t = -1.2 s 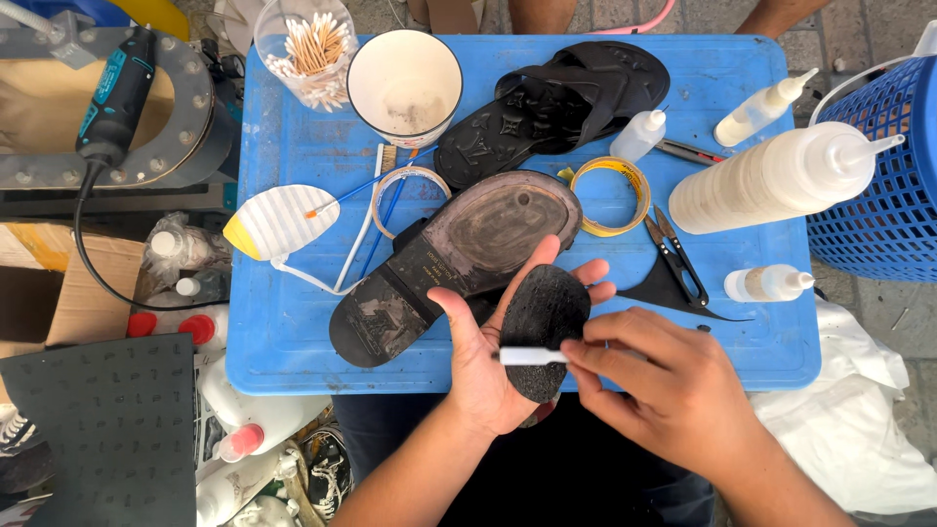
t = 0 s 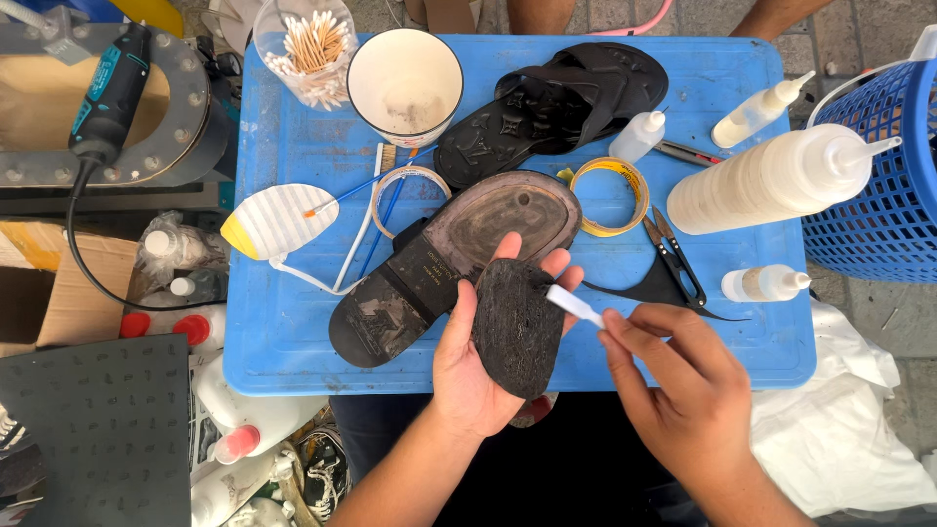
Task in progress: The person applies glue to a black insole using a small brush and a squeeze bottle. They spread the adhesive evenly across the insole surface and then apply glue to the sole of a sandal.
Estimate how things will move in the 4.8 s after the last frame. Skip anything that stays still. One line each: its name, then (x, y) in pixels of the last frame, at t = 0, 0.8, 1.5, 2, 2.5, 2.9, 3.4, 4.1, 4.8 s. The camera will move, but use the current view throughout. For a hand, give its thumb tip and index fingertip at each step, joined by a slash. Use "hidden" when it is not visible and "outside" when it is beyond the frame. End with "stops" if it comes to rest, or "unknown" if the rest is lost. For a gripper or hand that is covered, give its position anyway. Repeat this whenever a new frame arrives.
black oval insole piece: (517, 326) (468, 322) (284, 331) stops
small white glue brush: (597, 318) (551, 359) (727, 341) (723, 281) (751, 266) (705, 253) (701, 260) (697, 250) (755, 270)
large white squeeze bottle: (772, 180) (772, 180) (772, 180) (772, 180) (772, 180) (772, 180) (736, 193) (691, 200) (728, 208)
black sandal with worn brown sole: (454, 263) (454, 263) (454, 263) (454, 263) (454, 263) (454, 263) (461, 263) (485, 297) (523, 316)
white strip of tape: (319, 283) (319, 283) (319, 283) (319, 283) (319, 283) (319, 283) (319, 283) (327, 310) (343, 298)
left hand: (457, 283)/(518, 236) (383, 299)/(437, 237) (209, 299)/(167, 274) (239, 291)/(218, 280) (207, 284)/(211, 287) (374, 295)/(338, 242) (466, 332)/(410, 218) (490, 304)/(449, 279) (472, 307)/(470, 331)
right hand: (602, 345)/(607, 325) (566, 377)/(568, 353) (722, 307)/(692, 359) (812, 234)/(712, 237) (773, 234)/(730, 208) (827, 217)/(692, 184) (786, 200)/(718, 167) (769, 202)/(667, 184) (715, 240)/(716, 175)

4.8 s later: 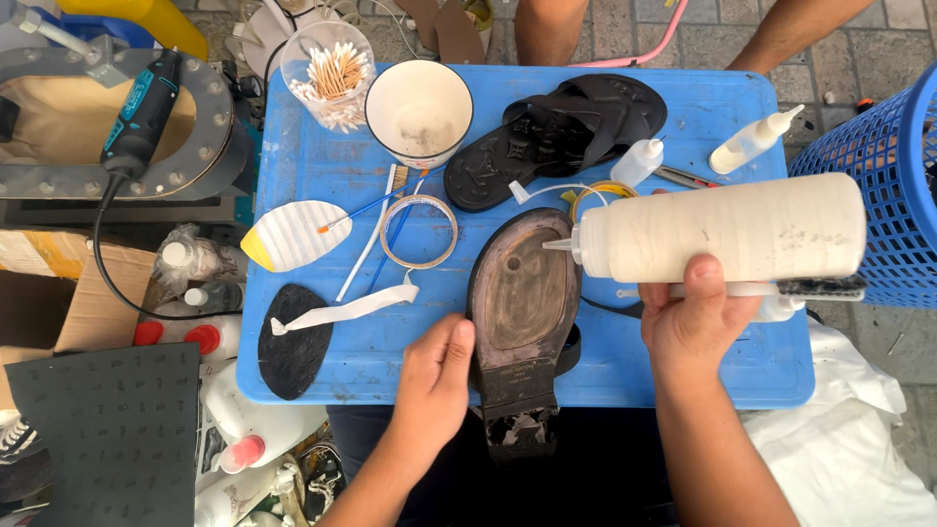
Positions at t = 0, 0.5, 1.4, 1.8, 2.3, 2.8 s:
small white glue brush: (744, 290) (731, 285) (709, 283) (702, 290) (685, 303) (673, 319)
large white squeeze bottle: (717, 230) (693, 226) (674, 224) (661, 231) (638, 249) (627, 267)
right hand: (705, 260)/(707, 199) (668, 255)/(671, 216) (639, 249)/(652, 209) (632, 259)/(646, 229) (611, 273)/(636, 219) (605, 295)/(614, 246)

